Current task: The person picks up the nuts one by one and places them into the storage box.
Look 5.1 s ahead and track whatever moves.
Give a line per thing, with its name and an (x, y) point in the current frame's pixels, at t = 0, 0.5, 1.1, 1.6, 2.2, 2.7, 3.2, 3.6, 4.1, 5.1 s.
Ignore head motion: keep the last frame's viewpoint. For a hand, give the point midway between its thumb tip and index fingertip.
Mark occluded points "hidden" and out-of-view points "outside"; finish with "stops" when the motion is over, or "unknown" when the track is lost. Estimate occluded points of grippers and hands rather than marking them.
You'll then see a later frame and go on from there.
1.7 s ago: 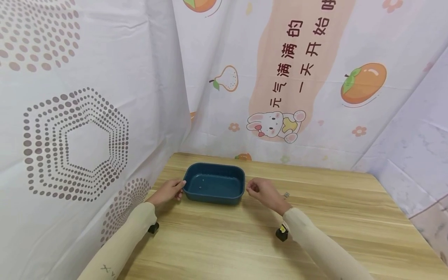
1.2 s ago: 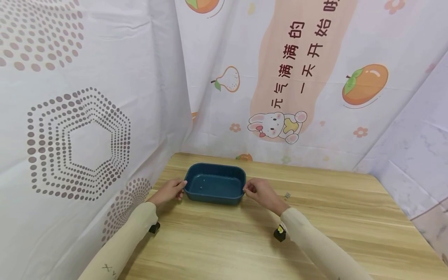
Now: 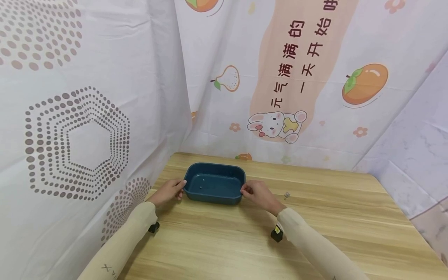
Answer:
small silver metal nut: (241, 191) (219, 192) stops
right hand: (240, 194) (245, 193) (261, 196) (275, 198) (284, 198) (287, 200) (288, 200) (288, 200) (288, 201) (280, 195)

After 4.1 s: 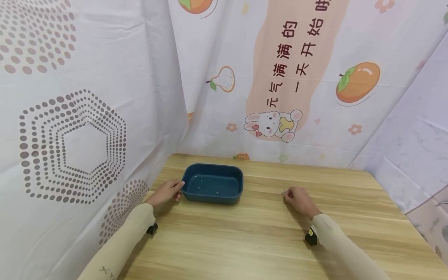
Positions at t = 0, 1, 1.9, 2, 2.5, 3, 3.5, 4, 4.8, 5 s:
small silver metal nut: (284, 196) (276, 192) (268, 188) (267, 187) (261, 186) (254, 186) (249, 187) (245, 187) (239, 188) (239, 188)
right hand: (285, 199) (277, 194) (268, 190) (267, 190) (261, 189) (254, 189) (248, 189) (244, 190) (238, 191) (237, 191)

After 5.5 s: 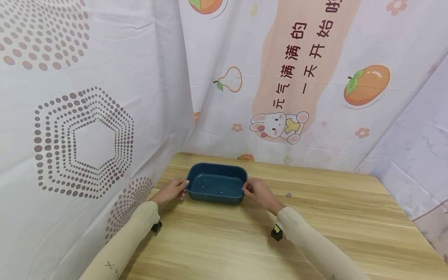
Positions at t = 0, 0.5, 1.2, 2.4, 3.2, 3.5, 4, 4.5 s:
small silver metal nut: (243, 189) (245, 188) (214, 191) stops
right hand: (242, 192) (244, 191) (257, 191) (286, 197) (289, 197) (290, 198) (292, 199) (293, 200)

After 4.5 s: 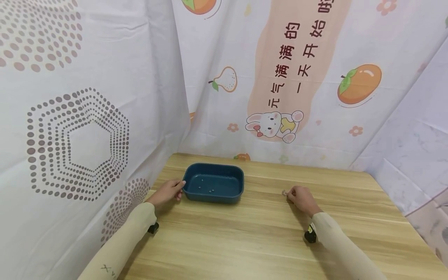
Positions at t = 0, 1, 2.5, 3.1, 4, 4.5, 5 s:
small silver metal nut: (287, 196) (288, 197) (279, 194) (273, 193) (264, 191) (257, 191) (252, 190)
right hand: (289, 198) (290, 199) (279, 194) (273, 194) (263, 192) (257, 192) (251, 192)

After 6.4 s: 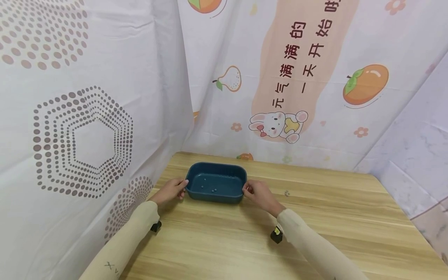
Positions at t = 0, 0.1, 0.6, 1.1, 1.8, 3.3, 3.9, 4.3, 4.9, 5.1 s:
small silver metal nut: (244, 191) (243, 191) (244, 190) (217, 190) stops
right hand: (242, 192) (242, 193) (242, 193) (247, 192) (268, 195) (289, 197) stops

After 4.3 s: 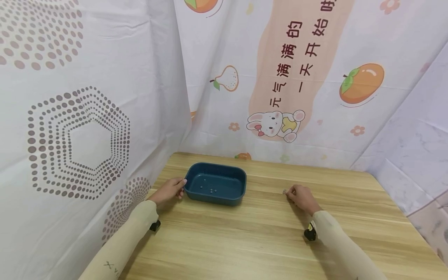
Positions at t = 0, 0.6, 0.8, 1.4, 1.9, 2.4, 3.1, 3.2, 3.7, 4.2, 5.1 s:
small silver metal nut: (287, 194) (287, 195) (287, 196) (284, 193) (281, 192) (276, 191) (271, 190) (270, 190) (265, 190) (259, 190) (249, 190)
right hand: (288, 197) (289, 197) (288, 196) (285, 194) (282, 193) (278, 192) (272, 191) (271, 191) (266, 191) (259, 192) (249, 192)

